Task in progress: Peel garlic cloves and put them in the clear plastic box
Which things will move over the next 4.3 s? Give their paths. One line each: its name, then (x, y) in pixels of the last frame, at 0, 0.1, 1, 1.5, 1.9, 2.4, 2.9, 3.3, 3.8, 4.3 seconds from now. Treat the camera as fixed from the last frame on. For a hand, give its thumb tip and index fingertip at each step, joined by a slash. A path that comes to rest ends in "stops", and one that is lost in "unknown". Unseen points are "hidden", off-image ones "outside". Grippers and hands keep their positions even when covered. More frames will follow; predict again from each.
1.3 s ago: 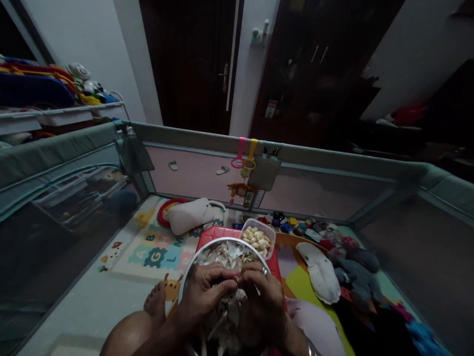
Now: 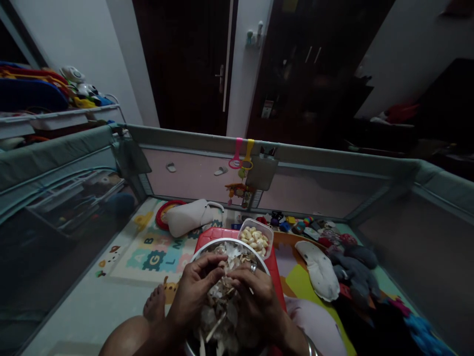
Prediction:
garlic clove: (223, 265) (225, 268) (230, 278) (230, 280) (228, 278) (221, 263) (232, 269) (229, 276) (231, 287) (233, 288)
left hand: (226, 268)/(226, 257) (229, 273)/(228, 261) (230, 285)/(234, 277) (230, 289)/(231, 280) (232, 285)/(225, 278) (223, 262)/(217, 256) (230, 270)/(234, 264) (231, 275)/(237, 272) (235, 282)/(234, 293) (236, 283)/(239, 294)
right hand: (237, 281)/(226, 281) (235, 281)/(226, 280) (237, 279)/(236, 281) (235, 279)/(237, 284) (233, 286)/(234, 291) (230, 284)/(222, 284) (239, 276)/(234, 270) (238, 279)/(234, 276) (235, 293)/(237, 291) (241, 286)/(244, 300)

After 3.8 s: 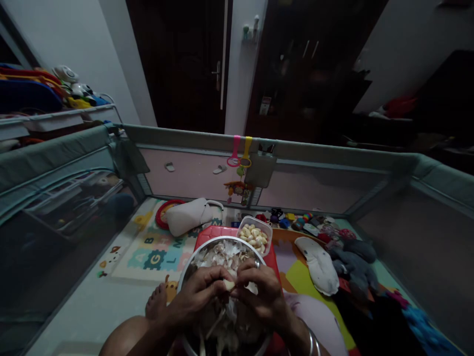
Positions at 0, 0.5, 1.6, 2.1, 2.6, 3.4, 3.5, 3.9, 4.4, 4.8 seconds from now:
garlic clove: (229, 285) (231, 286) (224, 268) (221, 264) (226, 273) (230, 278) (229, 278) (218, 259) (226, 268) (227, 271)
left hand: (233, 280)/(232, 290) (234, 280)/(237, 291) (223, 263)/(225, 270) (223, 263)/(224, 259) (228, 270)/(234, 271) (228, 276)/(232, 276) (229, 275)/(230, 278) (217, 258)/(218, 264) (227, 269)/(226, 270) (228, 272)/(227, 271)
right hand: (233, 290)/(235, 289) (239, 283)/(242, 297) (231, 291)/(227, 299) (234, 273)/(226, 271) (237, 274)/(231, 277) (239, 278)/(238, 286) (239, 279)/(238, 287) (226, 292)/(226, 300) (233, 276)/(234, 276) (232, 285)/(230, 294)

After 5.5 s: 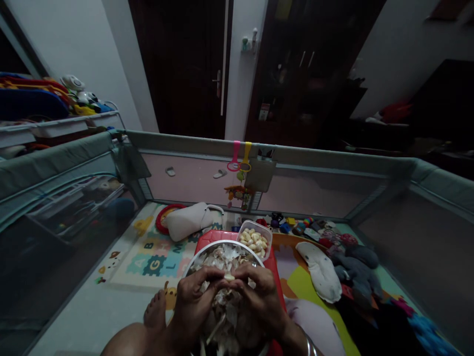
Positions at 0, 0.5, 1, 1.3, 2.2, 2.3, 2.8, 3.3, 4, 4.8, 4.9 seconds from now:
garlic clove: (229, 278) (230, 276) (230, 271) (230, 272) (232, 279) (231, 277) (235, 269) (233, 265) (232, 269) (241, 259) (241, 258)
left hand: (222, 278)/(224, 277) (224, 277)/(228, 264) (222, 273)/(229, 272) (222, 275)/(230, 273) (222, 279)/(229, 286) (222, 277)/(229, 283) (219, 270)/(222, 275) (221, 273)/(232, 263) (223, 277)/(231, 281) (231, 286)/(238, 293) (232, 287)/(238, 294)
right hand: (232, 279)/(232, 282) (235, 274)/(237, 284) (233, 270)/(236, 278) (232, 271)/(234, 278) (234, 274)/(231, 278) (233, 274)/(229, 275) (234, 274)/(230, 264) (237, 266)/(230, 258) (235, 273)/(230, 262) (244, 256)/(242, 255) (245, 254)/(244, 256)

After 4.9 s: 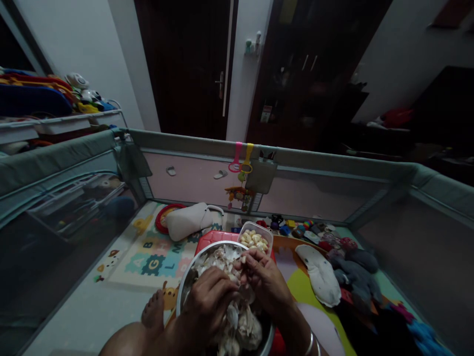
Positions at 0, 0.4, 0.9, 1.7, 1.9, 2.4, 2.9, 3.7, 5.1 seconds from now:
garlic clove: (243, 259) (244, 260) (236, 273) (233, 277) (233, 277) (245, 272) hidden hidden hidden
unpeeled garlic bulb: hidden hidden hidden hidden hidden hidden hidden (230, 284) (232, 274)
left hand: (234, 288)/(239, 295) (229, 284)/(233, 291) (228, 281)/(236, 276) (224, 279)/(231, 285) (226, 280)/(232, 287) (220, 271)/(225, 274) (219, 274)/(224, 274) (211, 275)/(222, 267) (226, 274)/(230, 270)
right hand: (247, 255)/(245, 257) (247, 255)/(245, 260) (240, 269)/(241, 269) (233, 279)/(237, 279) (234, 276)/(236, 277) (248, 267)/(245, 266) (267, 240)/(268, 232) (231, 292)/(229, 276) (237, 282)/(233, 264)

